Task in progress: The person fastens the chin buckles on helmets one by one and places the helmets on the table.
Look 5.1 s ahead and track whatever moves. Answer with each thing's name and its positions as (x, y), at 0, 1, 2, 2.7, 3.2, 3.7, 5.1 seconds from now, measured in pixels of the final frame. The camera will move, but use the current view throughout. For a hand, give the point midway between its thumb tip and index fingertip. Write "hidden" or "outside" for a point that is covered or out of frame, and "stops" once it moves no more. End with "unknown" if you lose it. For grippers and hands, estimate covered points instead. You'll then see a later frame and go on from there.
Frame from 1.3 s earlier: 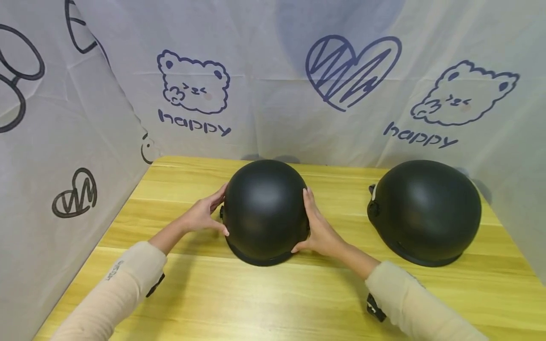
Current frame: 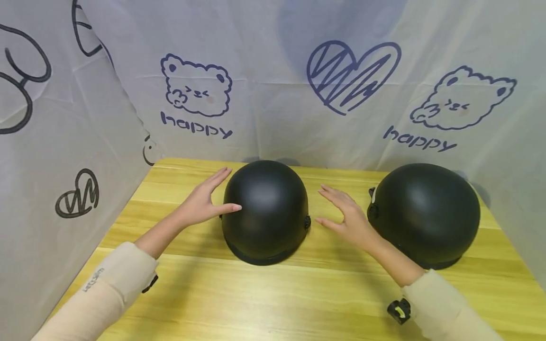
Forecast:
black helmet with red buckle: (426, 215) (426, 215) (426, 215) (426, 215) (424, 216) (424, 216) (408, 224)
left hand: (236, 187) (297, 191) (341, 200) (361, 198) (386, 205) (395, 210) (378, 216)
right hand: (314, 204) (382, 201) (451, 193) (468, 193) (463, 193) unknown

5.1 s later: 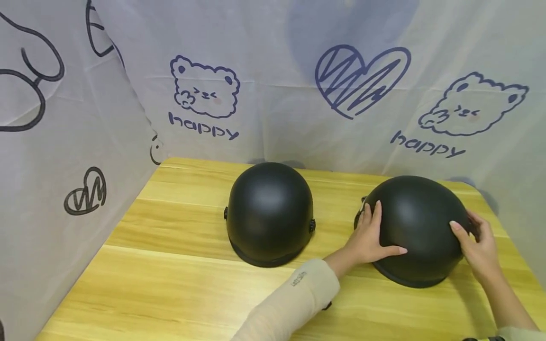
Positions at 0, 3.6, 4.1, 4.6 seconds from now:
black helmet with red buckle: (415, 230) (414, 216) (413, 210) (407, 209)
left hand: (384, 220) (365, 205) (354, 194) (352, 193)

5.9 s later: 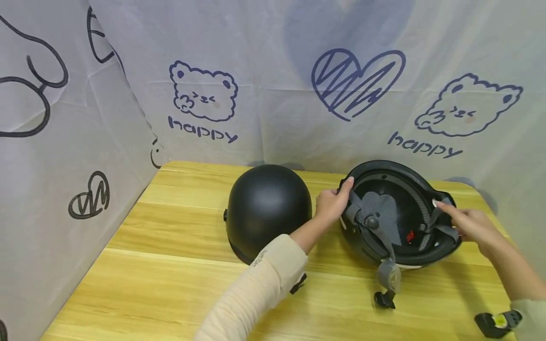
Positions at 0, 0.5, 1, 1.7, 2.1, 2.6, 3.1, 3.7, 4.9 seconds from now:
left hand: (340, 190) (347, 189) (362, 176) (409, 294) (399, 310) (388, 287) (376, 276) (370, 281) (364, 236)

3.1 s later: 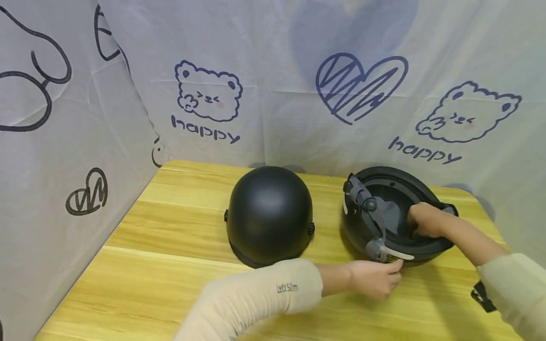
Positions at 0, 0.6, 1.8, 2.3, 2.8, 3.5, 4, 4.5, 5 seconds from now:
left hand: (377, 279) (371, 284) (367, 238) (360, 206) (365, 195) (369, 199) (365, 205) (371, 196) (373, 197)
right hand: (406, 229) (396, 217) (405, 204) (408, 206) (409, 206) (405, 207) (406, 204) stops

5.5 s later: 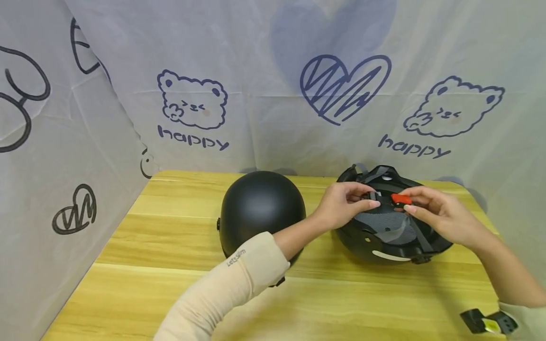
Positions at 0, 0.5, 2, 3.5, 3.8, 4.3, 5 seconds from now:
left hand: (369, 197) (369, 199) (373, 208) (366, 192) (348, 184) (332, 185) (331, 201)
right hand: (393, 202) (388, 204) (381, 211) (419, 206) (428, 199) (419, 193) (397, 199)

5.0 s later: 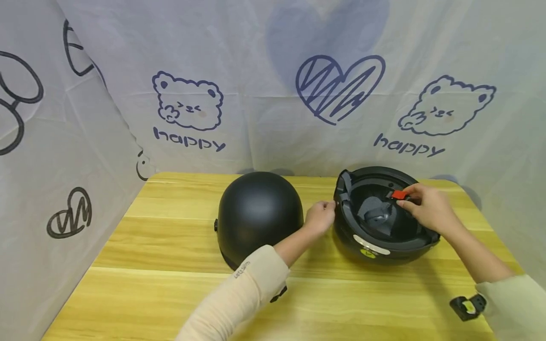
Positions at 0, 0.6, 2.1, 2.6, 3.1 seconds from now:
left hand: (328, 200) (329, 207) (323, 183) (327, 186) (332, 190)
right hand: (392, 198) (384, 208) unknown

